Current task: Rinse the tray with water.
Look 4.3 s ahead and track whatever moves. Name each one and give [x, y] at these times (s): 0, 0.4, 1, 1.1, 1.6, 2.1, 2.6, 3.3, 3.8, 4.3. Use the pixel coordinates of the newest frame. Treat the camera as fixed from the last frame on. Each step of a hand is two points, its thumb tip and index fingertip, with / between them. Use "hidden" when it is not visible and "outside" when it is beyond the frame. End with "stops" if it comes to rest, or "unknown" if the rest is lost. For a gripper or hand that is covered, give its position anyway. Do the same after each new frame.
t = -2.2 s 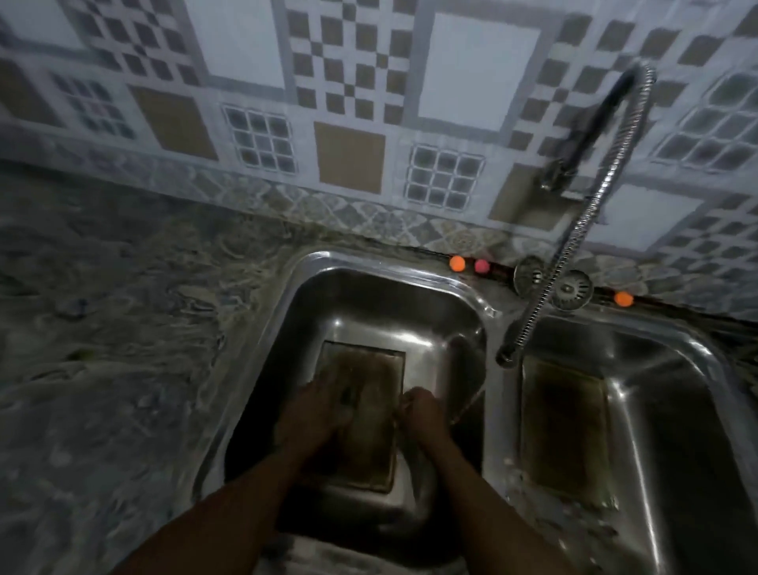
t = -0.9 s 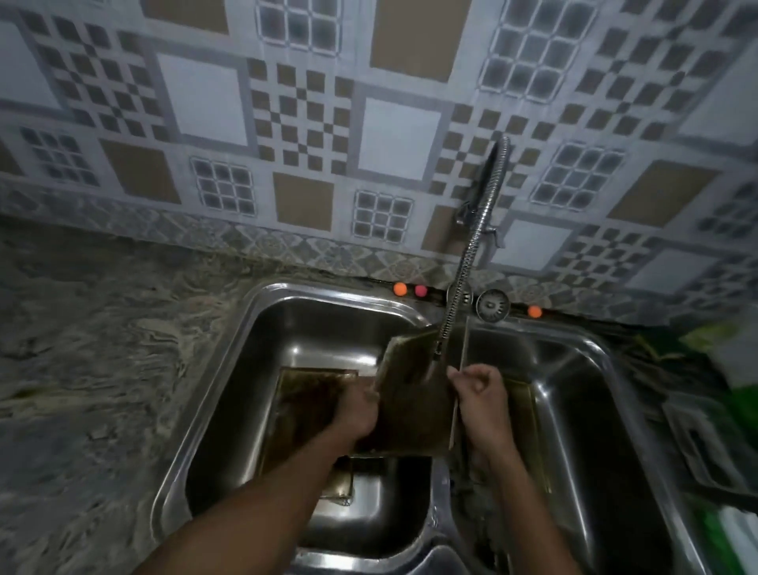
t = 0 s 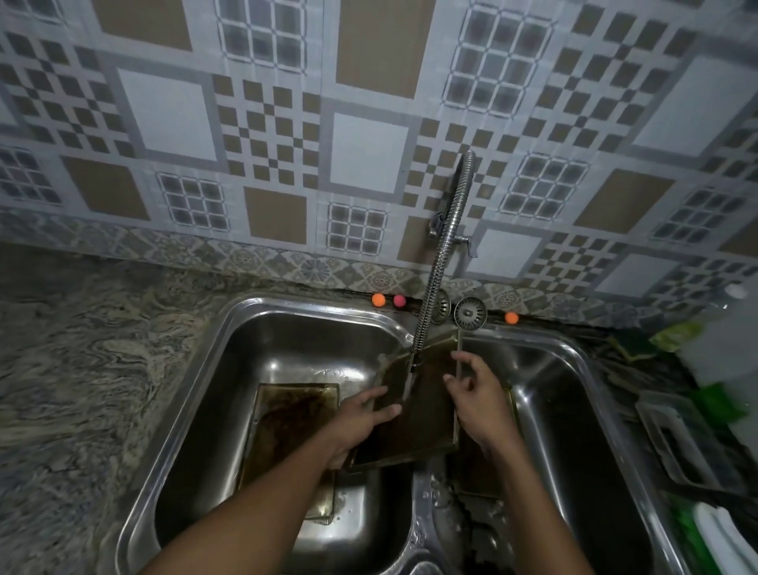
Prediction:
stained golden metal tray: [410, 403] [387, 416] [398, 413] [404, 415] [394, 378] [397, 390] [406, 401] [431, 403] [425, 387] [428, 388]
left hand: [404, 412]/[393, 390] [376, 422]/[367, 385] [368, 385]/[367, 361] [381, 385]/[377, 361] [371, 373]/[358, 337] [369, 382]/[363, 350] [370, 380]/[367, 352] [396, 369]/[388, 354] [391, 385]/[384, 344] [409, 395]/[384, 350]
right hand: [447, 373]/[447, 356] [411, 411]/[402, 382] [400, 373]/[396, 358] [408, 368]/[418, 349] [419, 428]/[414, 432] [418, 402]/[420, 399] [399, 369]/[399, 349] [397, 360]/[408, 335] [434, 404]/[442, 381] [473, 390]/[467, 371]

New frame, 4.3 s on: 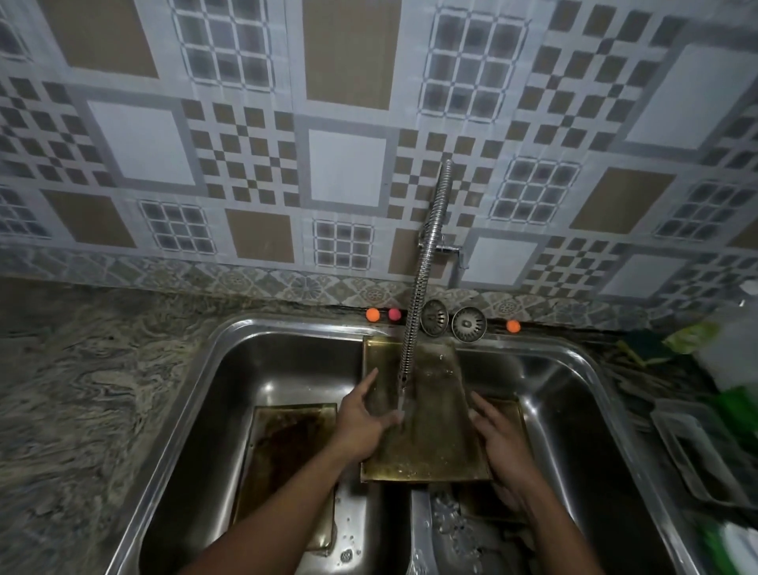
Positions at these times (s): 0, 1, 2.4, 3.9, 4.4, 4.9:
stained golden metal tray: [422, 410] [375, 406] [415, 412] [416, 408] [425, 405] [428, 407]
left hand: [403, 418]/[377, 369] [364, 402]/[362, 356] [378, 390]/[385, 371] [381, 389]/[365, 356] [379, 373]/[384, 357] [376, 378]/[382, 361]
right hand: [469, 410]/[463, 390] [397, 418]/[390, 402] [415, 413]/[427, 379] [453, 416]/[477, 389] [382, 389]/[382, 354] [374, 375]/[382, 348]

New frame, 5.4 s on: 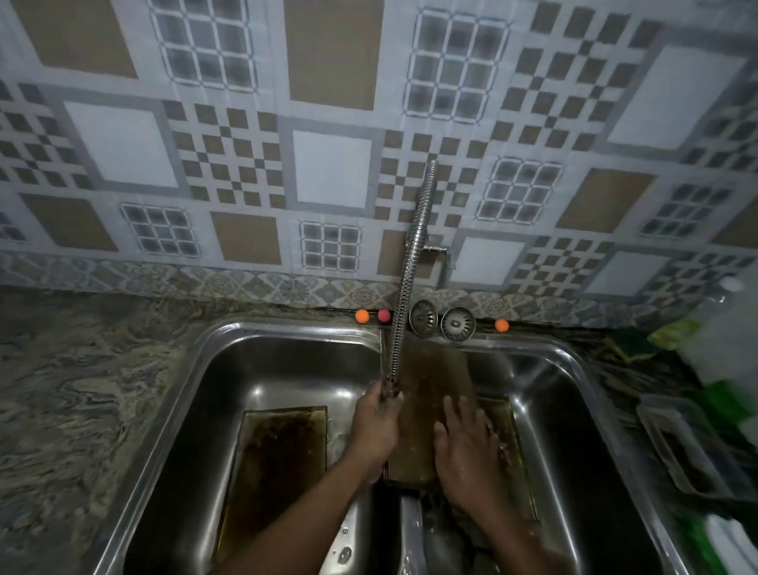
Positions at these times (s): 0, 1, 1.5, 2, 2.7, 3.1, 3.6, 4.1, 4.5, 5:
stained golden metal tray: [431, 411] [524, 391] [497, 445] [484, 453] stops
dark brown burnt metal tray: [274, 481] [274, 481] [274, 481] [274, 481] [274, 481] [274, 481] [283, 475] [287, 416] [333, 405] [355, 424]
left hand: [401, 395]/[405, 371] [483, 429]/[471, 368] [468, 475]/[470, 428] [464, 476]/[457, 462] [430, 414]/[424, 400] [284, 470]/[270, 462] [233, 494]/[234, 474] [261, 443]/[258, 425] [276, 426]/[278, 406] [346, 447]/[334, 409]
right hand: [440, 420]/[450, 392] [579, 436]/[596, 398] [540, 477]/[532, 435] [523, 472]/[513, 450] [449, 403]/[443, 399] [334, 453]/[332, 464] [313, 467]/[313, 451] [334, 434]/[326, 418] [381, 424]/[377, 412] [409, 424]/[395, 403]

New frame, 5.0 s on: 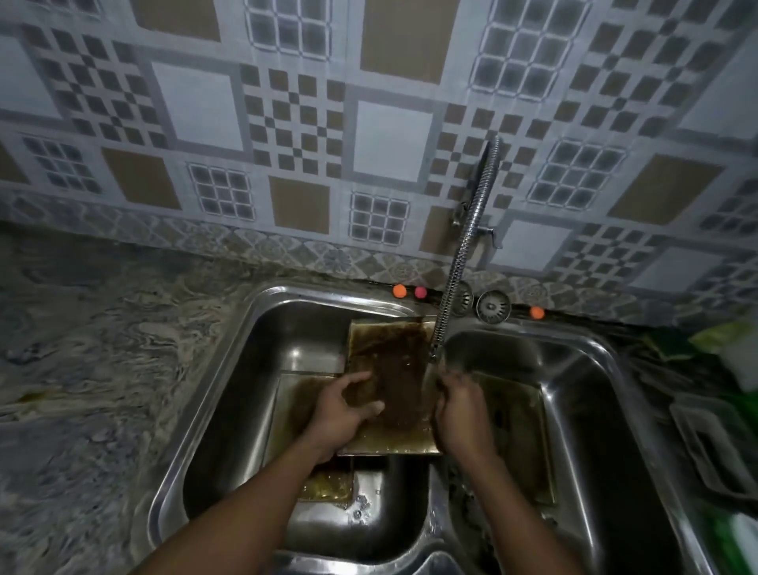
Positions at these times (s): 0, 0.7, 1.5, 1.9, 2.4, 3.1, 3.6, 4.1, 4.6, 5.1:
dark brown burnt metal tray: [391, 388] [413, 401] [414, 377] [423, 400] [439, 399] [445, 374] [398, 377] [398, 392] [480, 426] [454, 425]
left hand: [383, 407]/[373, 372] [384, 378]/[378, 357] [392, 359]/[375, 340] [393, 379]/[386, 357] [416, 389]/[400, 355] [447, 376]/[446, 372] [391, 382]/[377, 321] [390, 400]/[379, 364] [466, 426]/[447, 370] [447, 436]/[422, 366]
right hand: [444, 391]/[432, 372] [412, 365]/[418, 352] [443, 413]/[447, 420] [406, 368]/[411, 347] [439, 393]/[431, 372] [469, 381]/[487, 349] [412, 393]/[411, 378] [431, 405]/[446, 379] [481, 383]/[501, 370] [431, 356]/[435, 336]

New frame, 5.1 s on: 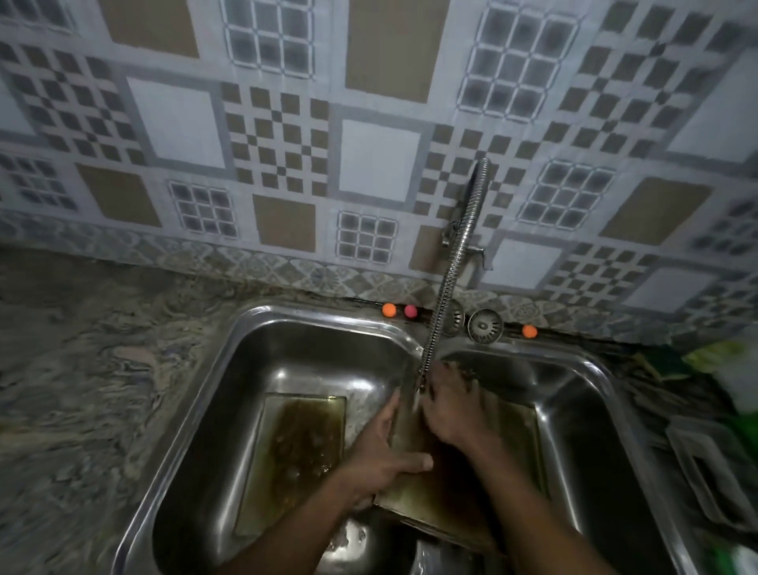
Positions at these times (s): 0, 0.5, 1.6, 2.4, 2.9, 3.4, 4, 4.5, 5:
dark brown burnt metal tray: [444, 456] [435, 401] [433, 407] [432, 398] [435, 412] [443, 408] [426, 414] [422, 434] [432, 416]
left hand: [437, 472]/[411, 392] [386, 367]/[396, 357] [408, 388]/[403, 355] [390, 376]/[393, 352] [397, 385]/[390, 355] [444, 390]/[458, 390] [411, 419]/[400, 379] [404, 420]/[399, 374] [405, 378]/[406, 350]
right hand: [420, 382]/[425, 359] [393, 414]/[392, 378] [427, 373]/[436, 352] [402, 396]/[399, 365] [398, 375]/[408, 344] [416, 424]/[445, 362] [468, 423]/[474, 381] [423, 374]/[443, 360] [411, 380]/[420, 351]

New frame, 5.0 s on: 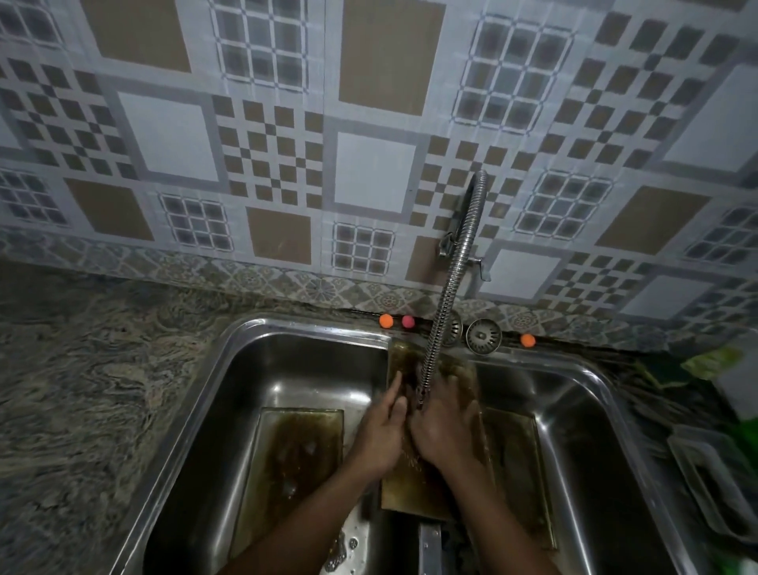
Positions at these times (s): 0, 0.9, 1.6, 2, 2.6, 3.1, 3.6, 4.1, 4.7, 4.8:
dark brown burnt metal tray: [432, 432] [293, 351] [347, 466] [568, 454] [514, 461] [511, 468] stops
left hand: [404, 393]/[404, 364] [270, 387]/[218, 329] [316, 504]/[281, 436] [487, 497]/[530, 442] [482, 484]/[493, 445] [476, 490]/[487, 478] [497, 459]/[488, 442] [358, 453]/[351, 455] [276, 487]/[265, 468] [272, 485]/[260, 468]
right hand: [410, 395]/[419, 364] [328, 401]/[344, 339] [405, 508]/[421, 455] [575, 504]/[626, 460] [556, 505]/[549, 465] [559, 507]/[543, 473] [544, 463]/[537, 452] [395, 423]/[390, 428] [325, 490]/[329, 451] [320, 490]/[330, 443]

